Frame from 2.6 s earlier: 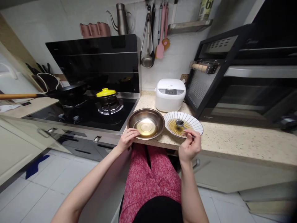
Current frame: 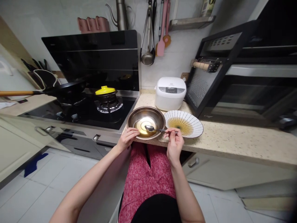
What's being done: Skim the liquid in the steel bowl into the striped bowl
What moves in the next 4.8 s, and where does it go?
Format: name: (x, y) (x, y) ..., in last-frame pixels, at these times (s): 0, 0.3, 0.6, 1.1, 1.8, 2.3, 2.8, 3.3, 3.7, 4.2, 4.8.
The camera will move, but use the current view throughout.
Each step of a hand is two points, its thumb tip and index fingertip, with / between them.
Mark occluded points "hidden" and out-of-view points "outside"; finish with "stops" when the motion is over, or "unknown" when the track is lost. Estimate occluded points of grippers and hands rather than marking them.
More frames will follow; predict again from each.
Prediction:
metal spoon: (157, 130) (159, 130) (160, 129) (161, 127) (170, 120) (184, 123) (184, 125) (181, 125) (180, 122) (171, 120) (161, 128)
right hand: (172, 130)/(169, 132) (174, 130)/(171, 132) (175, 131)/(171, 132) (177, 128)/(173, 130) (187, 121)/(182, 123) (198, 127)/(193, 128) (189, 129)/(184, 128) (186, 130)/(181, 129) (188, 131)/(183, 129) (176, 127)/(171, 125) (168, 131)/(164, 132)

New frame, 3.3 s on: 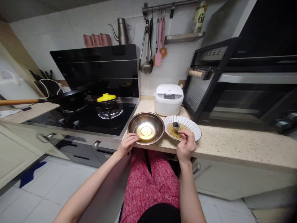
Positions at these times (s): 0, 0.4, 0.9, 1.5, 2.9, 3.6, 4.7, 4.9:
metal spoon: (179, 129) (178, 127) (169, 125) (160, 133) (155, 137) (155, 136) (176, 131) (180, 130)
right hand: (184, 135)/(179, 133) (186, 136)/(181, 134) (174, 131)/(169, 130) (167, 136)/(163, 137) (164, 135)/(161, 137) (168, 135)/(164, 137) (194, 136)/(191, 137) (198, 136)/(194, 137)

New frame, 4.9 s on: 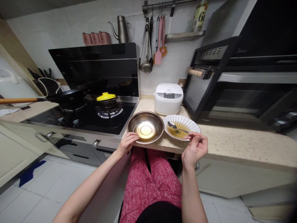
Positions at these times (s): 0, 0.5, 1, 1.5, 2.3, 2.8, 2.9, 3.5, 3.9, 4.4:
metal spoon: (180, 129) (182, 130) (178, 129) (181, 129) (155, 135) (154, 137) (154, 137) (154, 136) (158, 133) (168, 127)
right hand: (198, 135)/(194, 136) (192, 135)/(188, 135) (180, 136)/(175, 134) (191, 137)/(186, 136) (164, 136)/(160, 138) (163, 135)/(160, 138) (163, 135)/(160, 137) (167, 134)/(164, 137) (172, 133)/(169, 135) (183, 130)/(179, 132)

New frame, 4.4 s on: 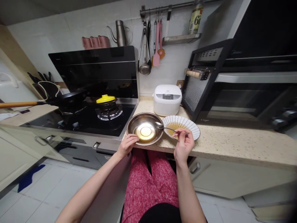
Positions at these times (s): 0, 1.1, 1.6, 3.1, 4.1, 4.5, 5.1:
metal spoon: (168, 128) (180, 131) (179, 130) (159, 135) (154, 138) (155, 137) (161, 132)
right hand: (183, 131)/(179, 132) (187, 135)/(182, 135) (182, 136)/(177, 134) (168, 137)/(163, 138) (163, 135)/(160, 137) (167, 135)/(163, 137) (177, 134)/(173, 135)

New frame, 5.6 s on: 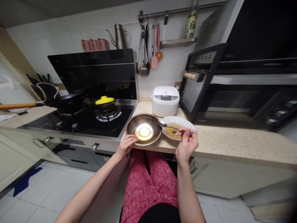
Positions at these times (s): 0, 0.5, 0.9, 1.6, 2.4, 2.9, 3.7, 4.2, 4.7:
metal spoon: (171, 128) (178, 131) (174, 131) (158, 135) (151, 139) (151, 137) stops
right hand: (187, 130)/(183, 131) (185, 135)/(180, 134) (176, 137)/(171, 135) (170, 137)/(166, 138) (161, 137)/(158, 140) (161, 136)/(158, 139) (158, 134)/(155, 136) (159, 135)/(156, 138) (160, 135)/(157, 138)

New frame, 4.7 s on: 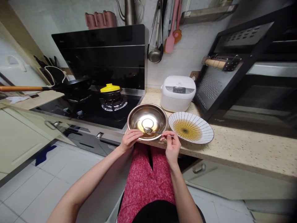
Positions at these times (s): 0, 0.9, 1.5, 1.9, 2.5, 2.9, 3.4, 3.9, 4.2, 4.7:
metal spoon: (156, 133) (157, 133) (160, 133) (159, 134) (159, 132) (163, 130) (181, 125) (189, 130) stops
right hand: (168, 134)/(164, 136) (171, 133)/(166, 136) (173, 134)/(168, 135) (171, 133)/(166, 135) (174, 134)/(169, 135) (178, 131)/(174, 133) (201, 129)/(195, 130) (205, 137)/(198, 136) (194, 137)/(188, 135) (193, 138)/(187, 136)

